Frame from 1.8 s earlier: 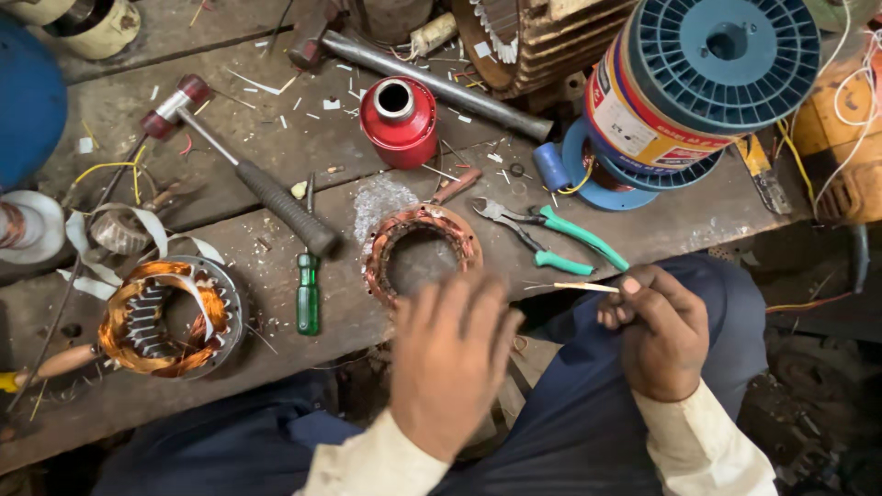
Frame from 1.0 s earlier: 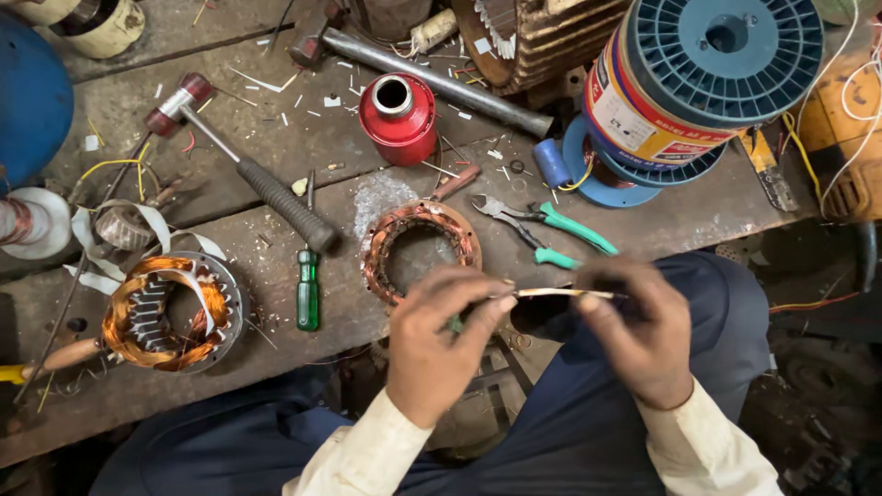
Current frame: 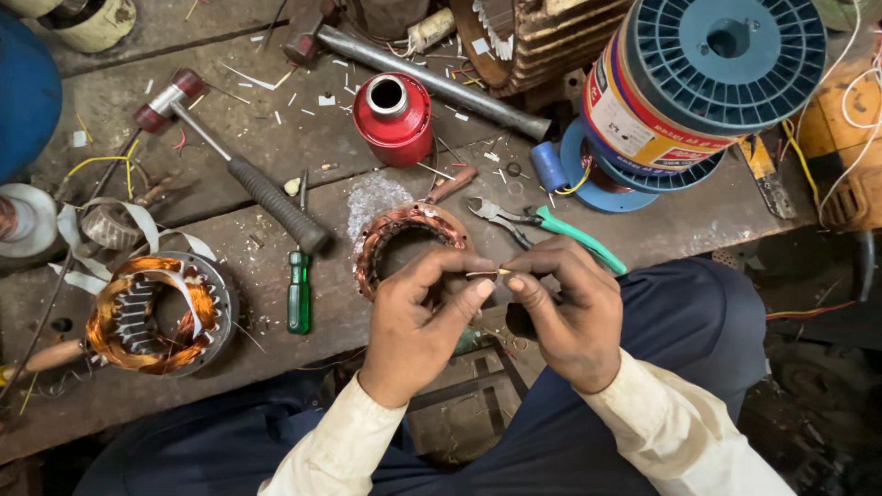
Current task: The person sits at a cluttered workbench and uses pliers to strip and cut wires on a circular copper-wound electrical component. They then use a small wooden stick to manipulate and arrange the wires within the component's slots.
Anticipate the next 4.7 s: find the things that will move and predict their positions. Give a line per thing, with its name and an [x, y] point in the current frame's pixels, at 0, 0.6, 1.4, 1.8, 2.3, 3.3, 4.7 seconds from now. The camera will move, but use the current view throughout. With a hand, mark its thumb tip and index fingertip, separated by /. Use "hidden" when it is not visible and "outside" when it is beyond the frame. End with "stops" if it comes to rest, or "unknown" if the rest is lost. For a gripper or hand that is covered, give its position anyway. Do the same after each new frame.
long thin cream stick: [502, 271] [512, 292] [510, 286] [509, 283] [512, 287] [491, 295] [514, 292]
left hand: [486, 288]/[484, 269] [496, 285]/[475, 281] [508, 288]/[474, 280] [499, 289]/[489, 273] [507, 301]/[480, 275] [474, 278]/[463, 291] [498, 309]/[479, 297]
right hand: [509, 277]/[515, 267] [503, 304]/[514, 272] [506, 293]/[520, 275] [521, 284]/[513, 277] [524, 285]/[517, 286] [490, 310]/[508, 277] [520, 294]/[527, 276]

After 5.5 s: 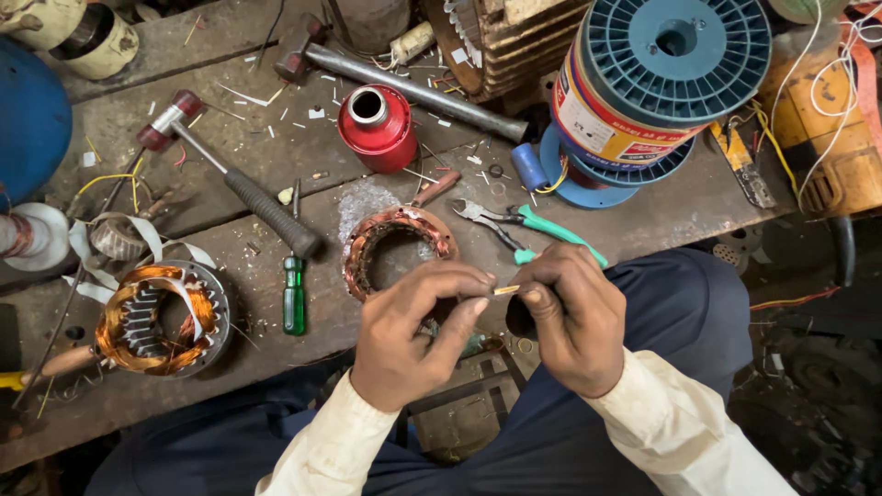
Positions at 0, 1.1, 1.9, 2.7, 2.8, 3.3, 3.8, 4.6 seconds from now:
left hand: [482, 304]/[474, 282] [468, 292]/[472, 280] [490, 312]/[479, 277] [477, 297]/[464, 289] [476, 297]/[464, 290] [485, 293]/[459, 298] [490, 315]/[471, 291] [439, 325]/[450, 302]
right hand: [519, 284]/[527, 279] [518, 296]/[520, 290] [522, 281]/[528, 268] [506, 299]/[512, 280] [514, 298]/[510, 282] [504, 302]/[503, 281] [506, 305]/[509, 297] [520, 291]/[532, 285]

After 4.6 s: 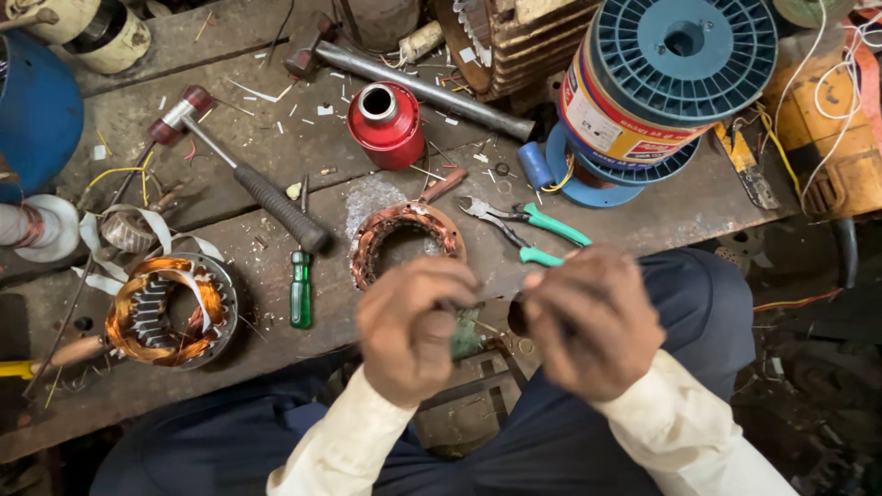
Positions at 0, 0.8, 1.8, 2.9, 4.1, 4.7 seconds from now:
short cream insulation sleeve: hidden [459, 310] [481, 336] [470, 328] [508, 399] hidden
left hand: [448, 313]/[457, 294] [444, 343]/[453, 338] [466, 320]/[477, 316] [472, 331]/[482, 332] [453, 315]/[474, 298] [466, 330]/[478, 308]
right hand: [525, 285]/[538, 277] [470, 337]/[471, 320] [486, 356]/[484, 341] [488, 354]/[495, 342] [523, 421]/[532, 410] [485, 345]/[489, 330]

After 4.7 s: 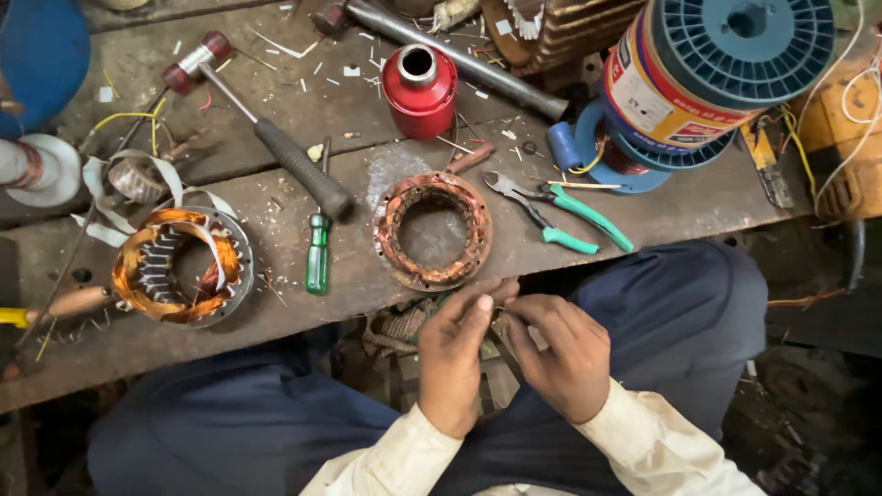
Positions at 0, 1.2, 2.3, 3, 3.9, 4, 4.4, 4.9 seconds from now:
left hand: [487, 302]/[498, 282] [476, 315]/[478, 324] [457, 318]/[467, 347] [468, 321]/[459, 306] [470, 312]/[454, 306] [469, 309]/[456, 306] [467, 294]/[457, 300] [442, 296]/[453, 310]
right hand: [505, 317]/[514, 302] [495, 323]/[489, 291] [497, 312]/[482, 299] [503, 305]/[483, 293] [490, 305]/[477, 294] stops

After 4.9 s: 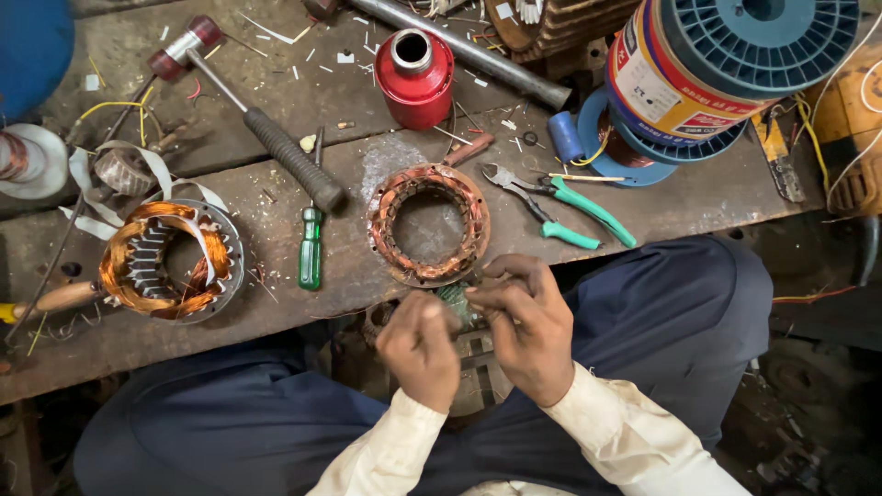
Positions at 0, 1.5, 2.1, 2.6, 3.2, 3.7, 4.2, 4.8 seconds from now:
left hand: [434, 296]/[445, 310] [422, 288]/[440, 297] [458, 310]/[455, 299] [459, 313]/[442, 294] [455, 308]/[453, 295] [458, 312]/[449, 287] [461, 314]/[454, 303] [453, 316]/[448, 295]
right hand: [486, 299]/[475, 293] [476, 308]/[468, 293] [478, 303]/[472, 294] [485, 303]/[473, 292] [480, 303]/[473, 291] [484, 298]/[481, 289] [484, 300]/[478, 291] [474, 312]/[477, 290]

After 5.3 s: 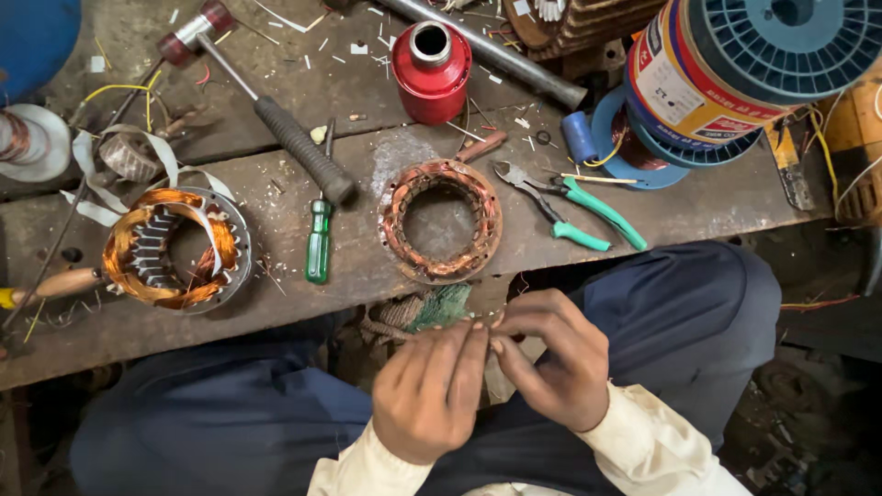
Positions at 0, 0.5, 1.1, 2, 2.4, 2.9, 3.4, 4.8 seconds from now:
left hand: [475, 346]/[470, 321] [483, 340]/[474, 324] [486, 345]/[483, 329] [445, 317]/[446, 310] [463, 326]/[442, 313] [441, 310]/[442, 312] [416, 294]/[440, 299] [460, 318]/[439, 308]
right hand: [495, 339]/[505, 324] [507, 334]/[501, 326] [492, 341]/[500, 326] [470, 311]/[466, 298] [472, 309]/[469, 294] [475, 311]/[466, 300] [469, 307]/[464, 297] [479, 300]/[478, 293]

